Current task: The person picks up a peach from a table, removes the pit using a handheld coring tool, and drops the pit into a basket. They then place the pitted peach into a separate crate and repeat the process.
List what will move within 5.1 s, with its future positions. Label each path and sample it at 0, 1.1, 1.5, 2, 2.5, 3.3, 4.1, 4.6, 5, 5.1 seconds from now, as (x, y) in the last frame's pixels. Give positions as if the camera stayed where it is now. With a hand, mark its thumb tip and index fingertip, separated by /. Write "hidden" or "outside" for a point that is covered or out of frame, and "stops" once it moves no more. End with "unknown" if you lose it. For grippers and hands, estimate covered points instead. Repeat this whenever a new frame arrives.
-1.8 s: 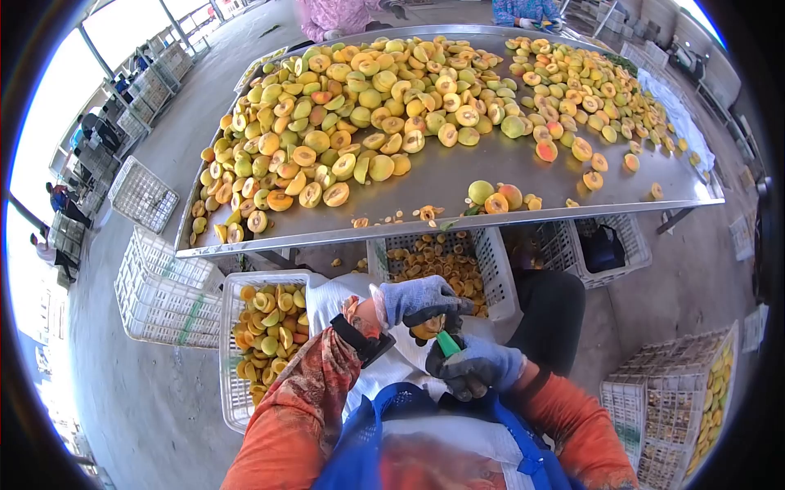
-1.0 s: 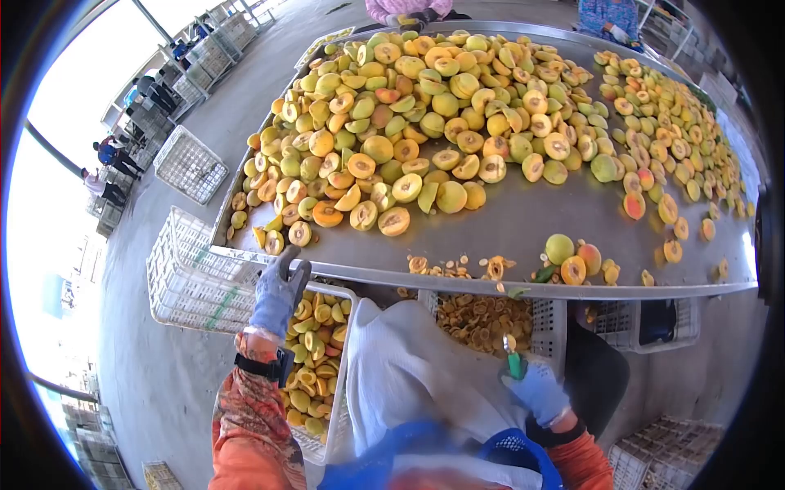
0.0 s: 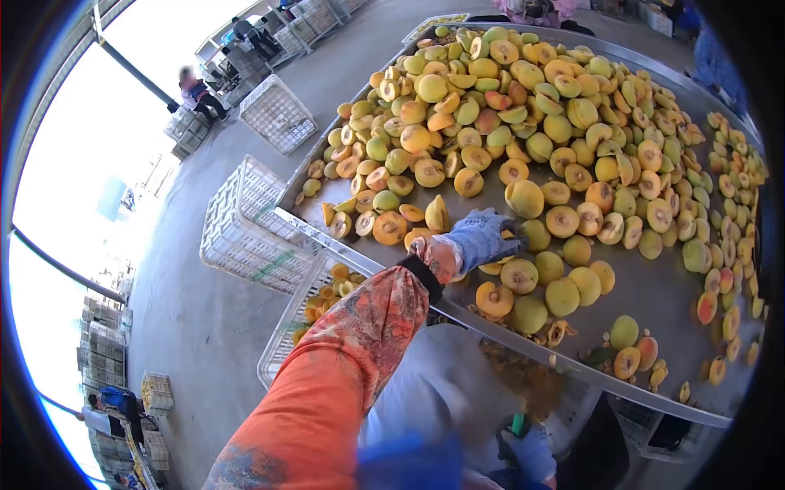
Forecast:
green-handled coring tool: (519, 421) (497, 445) (482, 454) (462, 487) (481, 488) (531, 433) (516, 426) (512, 460) (473, 458) (472, 459)
orange peach half: hidden (485, 438) (465, 480) (472, 478) (500, 440) (364, 341) hidden hidden hidden hidden
yellow-green peach half: hidden (585, 288) (585, 288) (585, 288) (585, 288) (585, 288) (511, 375) (495, 435) (448, 471) (446, 475)
peach pit: hidden hidden hidden hidden hidden hidden (511, 381) (490, 451) (476, 458) (474, 459)
left hand: (519, 248)/(509, 226) (479, 437)/(506, 408) (481, 476)/(504, 458) (500, 473)/(510, 457) (528, 422)/(531, 418) (378, 312)/(380, 303) (516, 352)/(541, 356) (474, 441)/(523, 416) outside/(477, 459) outside/(481, 464)
right hand: (499, 432)/(506, 429) (480, 459)/(503, 449) (468, 463)/(488, 458) outside outside (514, 450)/(518, 446) (498, 442)/(521, 431) (481, 469)/(507, 458) (462, 471)/(485, 468) (460, 471)/(485, 468)

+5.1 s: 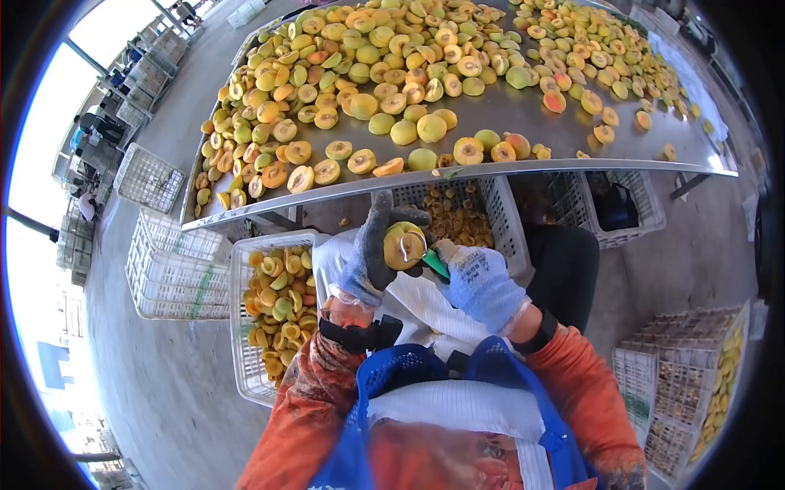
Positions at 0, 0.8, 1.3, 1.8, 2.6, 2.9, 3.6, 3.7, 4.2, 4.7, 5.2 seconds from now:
green-handled coring tool: (428, 257) (434, 280) (436, 286) (453, 269) (447, 272) (457, 245) (459, 258) (456, 263) (452, 284) (462, 276) (444, 249)
yellow-green peach half: (404, 245) (418, 266) (427, 265) (443, 251) (444, 243) hidden hidden hidden (446, 261) (458, 248) (434, 226)
peach pit: (415, 224) (418, 267) (427, 266) hidden hidden hidden hidden hidden hidden hidden hidden
left hand: (402, 217)/(420, 217) (423, 244)/(422, 232) (441, 271)/(433, 233) (445, 223)/(448, 215) (440, 217)/(446, 218) (465, 179)/(450, 173) (461, 199)/(459, 188) (457, 201)/(459, 191) (467, 235)/(470, 237) (471, 222)/(472, 223) (434, 179)/(450, 194)
right hand: (429, 276)/(446, 260) (436, 298)/(442, 278) (433, 304)/(439, 282) (434, 294)/(440, 278) (426, 294)/(431, 293) (431, 276)/(432, 279) (443, 292)/(443, 289) (437, 292)/(440, 296) (446, 312)/(441, 312) (456, 306)/(451, 306) (441, 272)/(433, 274)

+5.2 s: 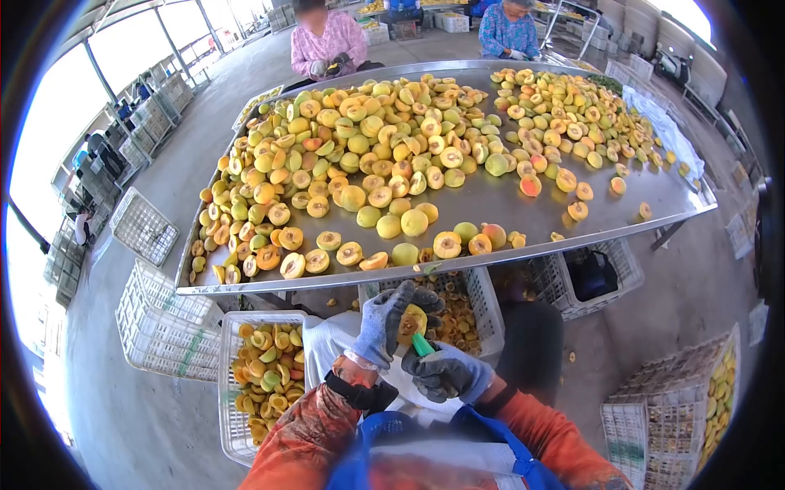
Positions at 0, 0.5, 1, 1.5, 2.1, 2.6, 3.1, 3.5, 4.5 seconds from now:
green-handled coring tool: (421, 343) (446, 315) (454, 317) (461, 312) (419, 341) (400, 345) (404, 353) (410, 366) (409, 373)
yellow-green peach half: (412, 322) (364, 304) hidden hidden hidden hidden hidden hidden hidden
yellow peach half: (350, 254) (350, 254) (350, 254) (339, 246) (396, 351) (373, 331) (389, 338) (399, 341) (399, 348)
left hand: (412, 285)/(427, 295) (346, 272)/(369, 277) (340, 257)/(330, 239) (344, 242)/(340, 228) (395, 327)/(411, 339) (372, 337)/(361, 308) (383, 339)/(372, 311) (380, 318)/(395, 316) (412, 321)/(425, 340)
right hand: (418, 363)/(411, 364) (441, 341)/(430, 337) (444, 332)/(452, 322) (458, 325)/(467, 308) (410, 360)/(418, 337) (400, 363)/(409, 345) (399, 370)/(411, 356) (401, 381)/(411, 362) (402, 398)/(394, 391)

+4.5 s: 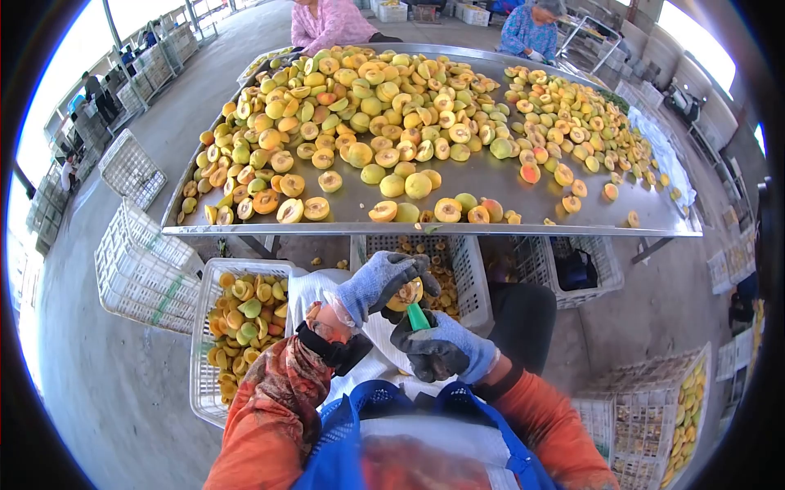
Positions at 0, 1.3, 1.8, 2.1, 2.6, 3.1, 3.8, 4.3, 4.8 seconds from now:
green-handled coring tool: (416, 316) (433, 283) (389, 283) (387, 302) (403, 303) (418, 317) (447, 291) (465, 273) (447, 278)
yellow peach half: (316, 208) (331, 196) (371, 261) (377, 272) (402, 272) (410, 292) (441, 269) (277, 273) hidden
orange peach half: (383, 211) (383, 211) (383, 211) (383, 211) (383, 211) (383, 211) (383, 211) (383, 211) (398, 203)
left hand: (424, 264)/(431, 287) (335, 192)/(329, 178) (355, 263)/(363, 231) (372, 262)/(374, 242) (398, 251)/(404, 247) (422, 267)/(434, 274) (441, 245)/(441, 248) (272, 248)/(278, 249) (399, 215)/(389, 191)
right hand: (408, 341)/(397, 335) (425, 294)/(437, 287) (386, 296)/(398, 283) (376, 319)/(389, 305) (385, 325)/(388, 322) (407, 341)/(400, 338) (445, 313)/(442, 317) (450, 289)/(450, 288) (434, 292)/(433, 291)

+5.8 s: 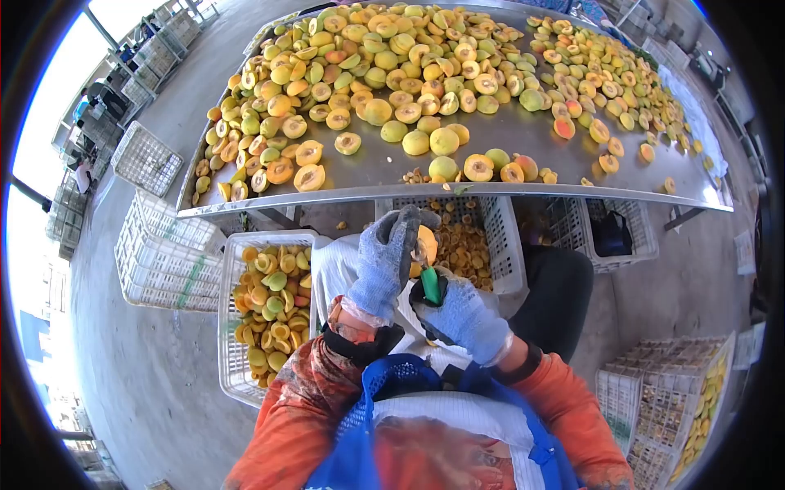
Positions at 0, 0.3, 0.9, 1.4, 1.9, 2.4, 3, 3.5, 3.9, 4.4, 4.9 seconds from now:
green-handled coring tool: (429, 281) (437, 284) (463, 261) (466, 247) (440, 242) (451, 250) (456, 272) (454, 287) (457, 287) (476, 295) (480, 296)
orange peach half: (423, 247) (427, 261) (438, 230) hidden hidden hidden hidden hidden hidden hidden hidden
large orange peach half: (309, 178) (309, 178) (309, 178) (309, 178) (356, 171) (432, 221) (450, 238) (453, 251) (455, 251) (468, 264) (476, 270)
peach pit: hidden (429, 260) (453, 232) hidden hidden hidden hidden hidden hidden hidden hidden
left hand: (416, 216)/(426, 221) (440, 228)/(449, 243) (445, 204)/(456, 201) (287, 186)/(275, 184) (351, 159)/(360, 154) (409, 195)/(425, 189) (443, 229)/(437, 206) (434, 231)/(435, 216) (458, 229)/(463, 222) (474, 235)/(470, 238) (478, 241)/(482, 251)
right hand: (411, 302)/(420, 291) (424, 313)/(419, 310) (470, 288)/(445, 285) (457, 260)/(468, 251) (433, 255)/(446, 243) (448, 265)/(461, 252) (443, 290)/(452, 278) (436, 311)/(446, 297) (440, 318)/(435, 311) (464, 323)/(452, 317) (466, 321)/(459, 316)

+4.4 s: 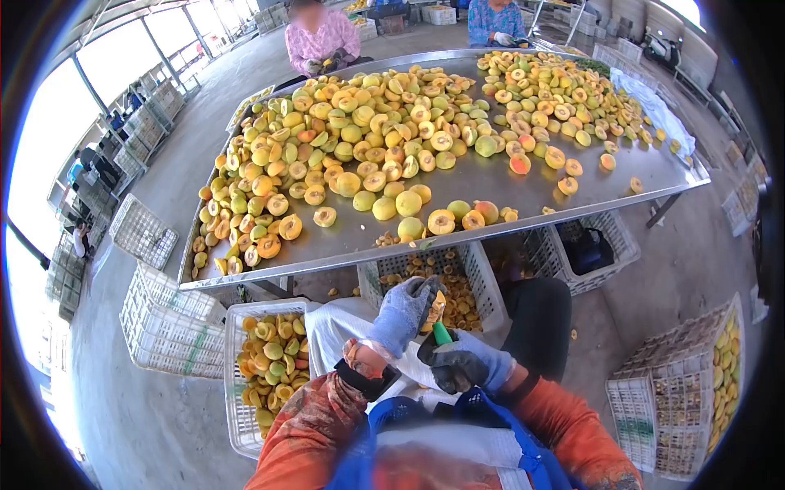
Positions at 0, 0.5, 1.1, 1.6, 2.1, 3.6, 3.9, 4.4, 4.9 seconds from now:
green-handled coring tool: (440, 332) (446, 333) (451, 287) (442, 301) (412, 288) (410, 318) (418, 320) (427, 302) (452, 287)
large orange peach half: (434, 307) (443, 311) (313, 294) hidden hidden hidden hidden hidden hidden
yellow-green peach half: (325, 217) (325, 217) (325, 217) (330, 213) (361, 251) (410, 291) (414, 299) (420, 285) hidden
left hand: (433, 282)/(433, 285) (439, 287)/(446, 294) (297, 274)/(313, 280) (332, 213)/(318, 205) (340, 230)/(372, 229) (400, 267)/(416, 275) (421, 269)/(435, 286) (406, 252)/(429, 255) (292, 289)/(284, 280)
right hand: (432, 357)/(423, 354) (436, 355)/(432, 353) (446, 314)/(439, 315) (437, 311)/(448, 304) (410, 302)/(420, 291) (395, 339)/(399, 336) (413, 345)/(408, 346) (437, 321)/(422, 326) (444, 299)/(450, 302)

